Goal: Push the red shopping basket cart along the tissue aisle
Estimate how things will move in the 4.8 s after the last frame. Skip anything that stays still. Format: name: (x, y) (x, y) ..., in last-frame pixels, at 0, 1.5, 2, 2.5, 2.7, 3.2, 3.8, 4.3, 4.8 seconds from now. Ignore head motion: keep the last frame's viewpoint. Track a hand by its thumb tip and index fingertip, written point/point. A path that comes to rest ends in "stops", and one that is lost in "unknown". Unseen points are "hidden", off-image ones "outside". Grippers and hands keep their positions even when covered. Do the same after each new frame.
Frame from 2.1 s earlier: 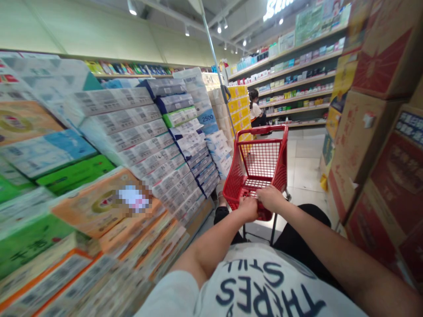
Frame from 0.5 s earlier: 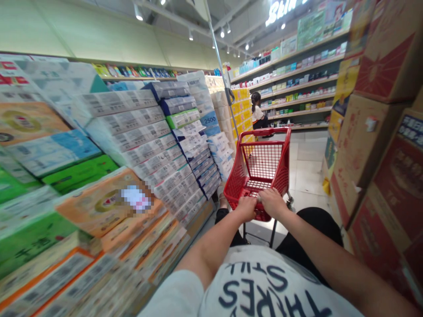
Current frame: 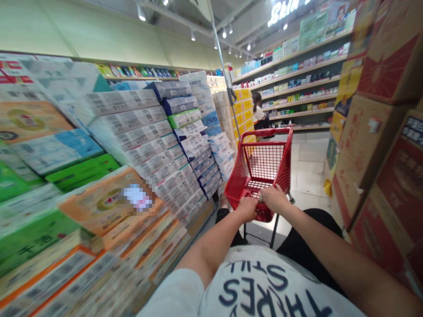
red shopping basket cart: (260, 174) (259, 175) (264, 177) (275, 172) (280, 172) (289, 173) (290, 174) (284, 173) (280, 175)
crumpled beige cloth: (260, 195) (267, 200) (274, 207) (253, 197) (257, 196) (260, 197) (257, 197) (266, 196) (263, 196)
left hand: (258, 213)/(258, 205) (263, 207)/(267, 196) (271, 214)/(270, 206) (252, 200)/(251, 200) (256, 201)/(256, 196) (262, 200)/(261, 196) (256, 198)/(261, 192) (267, 200)/(267, 193) (261, 206)/(261, 192)
right hand: (262, 195)/(261, 197) (270, 186)/(267, 186) (275, 192)/(276, 195) (265, 190)/(265, 192) (270, 186)/(269, 189) (272, 190)/(274, 191) (266, 193)/(269, 194) (268, 196)/(266, 194) (266, 194)/(265, 191)

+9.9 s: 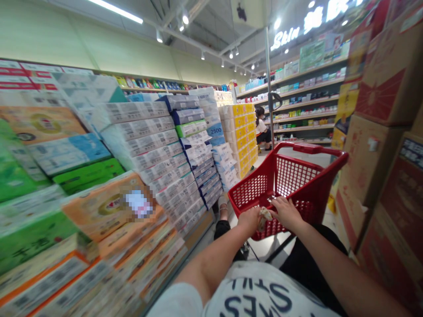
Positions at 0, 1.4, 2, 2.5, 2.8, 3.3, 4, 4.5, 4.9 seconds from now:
left hand: (263, 215)/(260, 212) (263, 213)/(261, 212) (257, 207)/(256, 209) (262, 213)/(264, 211) (261, 223)/(267, 215) stops

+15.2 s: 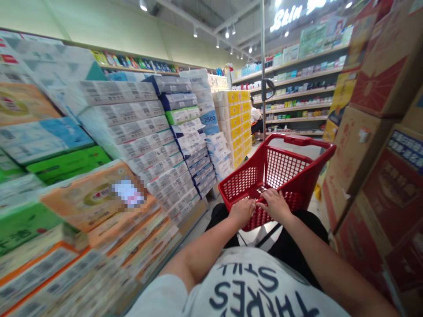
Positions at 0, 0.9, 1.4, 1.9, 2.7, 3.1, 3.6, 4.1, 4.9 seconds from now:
crumpled beige cloth: hidden hidden hidden (260, 195) (261, 200) (257, 203) (258, 204) (258, 201) (255, 204)
left hand: (255, 205)/(254, 204) (259, 206)/(260, 195) (257, 204)/(258, 190) (259, 203)/(258, 191) (261, 212)/(259, 198) (256, 215)/(255, 196) (260, 213)/(255, 192) (258, 209)/(256, 193) (252, 207)/(254, 202)
right hand: (259, 201)/(261, 199) (260, 202)/(259, 197) (256, 205)/(250, 194) (262, 198)/(264, 197) (260, 204)/(256, 199) (256, 198)/(255, 199) (257, 194)/(259, 198) (258, 190)/(260, 195) (256, 193)/(259, 198)

